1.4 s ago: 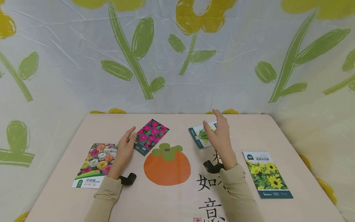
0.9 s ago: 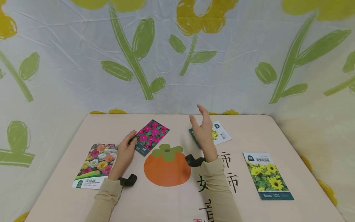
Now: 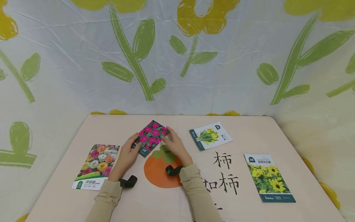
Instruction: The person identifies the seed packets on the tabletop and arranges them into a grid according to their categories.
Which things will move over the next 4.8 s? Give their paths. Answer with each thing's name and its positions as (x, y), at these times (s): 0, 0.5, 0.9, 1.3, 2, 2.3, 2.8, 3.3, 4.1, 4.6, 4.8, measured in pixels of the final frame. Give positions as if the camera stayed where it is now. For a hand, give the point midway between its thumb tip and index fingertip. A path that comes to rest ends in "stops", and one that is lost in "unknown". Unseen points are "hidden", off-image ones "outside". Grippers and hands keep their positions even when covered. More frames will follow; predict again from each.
left hand: (146, 138) (149, 142) (150, 144) (152, 146) (152, 146) (153, 147) (153, 147) (154, 147) (160, 146) (162, 146) (163, 145)

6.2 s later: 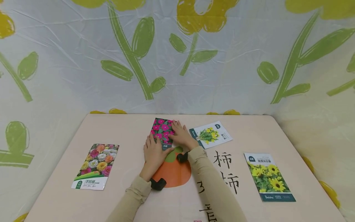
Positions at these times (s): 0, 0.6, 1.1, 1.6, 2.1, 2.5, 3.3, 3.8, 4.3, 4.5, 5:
right hand: (176, 129) (176, 128) (177, 127) (178, 127) (179, 129) (178, 130) (185, 122) (206, 119) (221, 123) (222, 126) (217, 130)

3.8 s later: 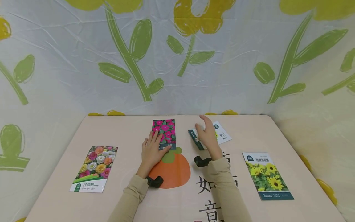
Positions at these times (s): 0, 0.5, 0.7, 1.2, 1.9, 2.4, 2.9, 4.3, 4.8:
white seed packet with a yellow bouquet: (209, 135) (209, 135) (209, 135) (209, 135) (209, 135) (208, 136) (208, 136) (205, 136) (202, 136)
right hand: (204, 120) (219, 123) (221, 126) (216, 130) (213, 131) (211, 132) (209, 132) (203, 132) (201, 133)

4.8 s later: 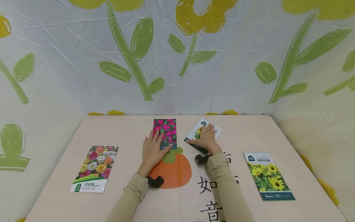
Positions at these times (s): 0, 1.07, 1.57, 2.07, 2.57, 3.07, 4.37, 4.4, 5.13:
white seed packet with a yellow bouquet: (203, 136) (197, 134) (194, 133) (194, 134) (192, 134) stops
right hand: (202, 133) (195, 135) (191, 136) (190, 136) stops

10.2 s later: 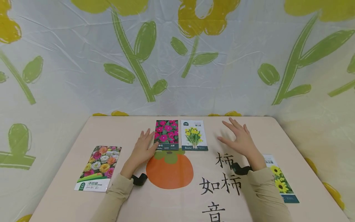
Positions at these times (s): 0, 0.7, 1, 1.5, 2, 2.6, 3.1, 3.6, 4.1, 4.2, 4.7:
left hand: (161, 138) (122, 153) (115, 161) (114, 170) (114, 171) (116, 170) (118, 169) (118, 169) (119, 170) stops
right hand: (227, 130) (261, 146) (265, 157) (266, 170) unknown

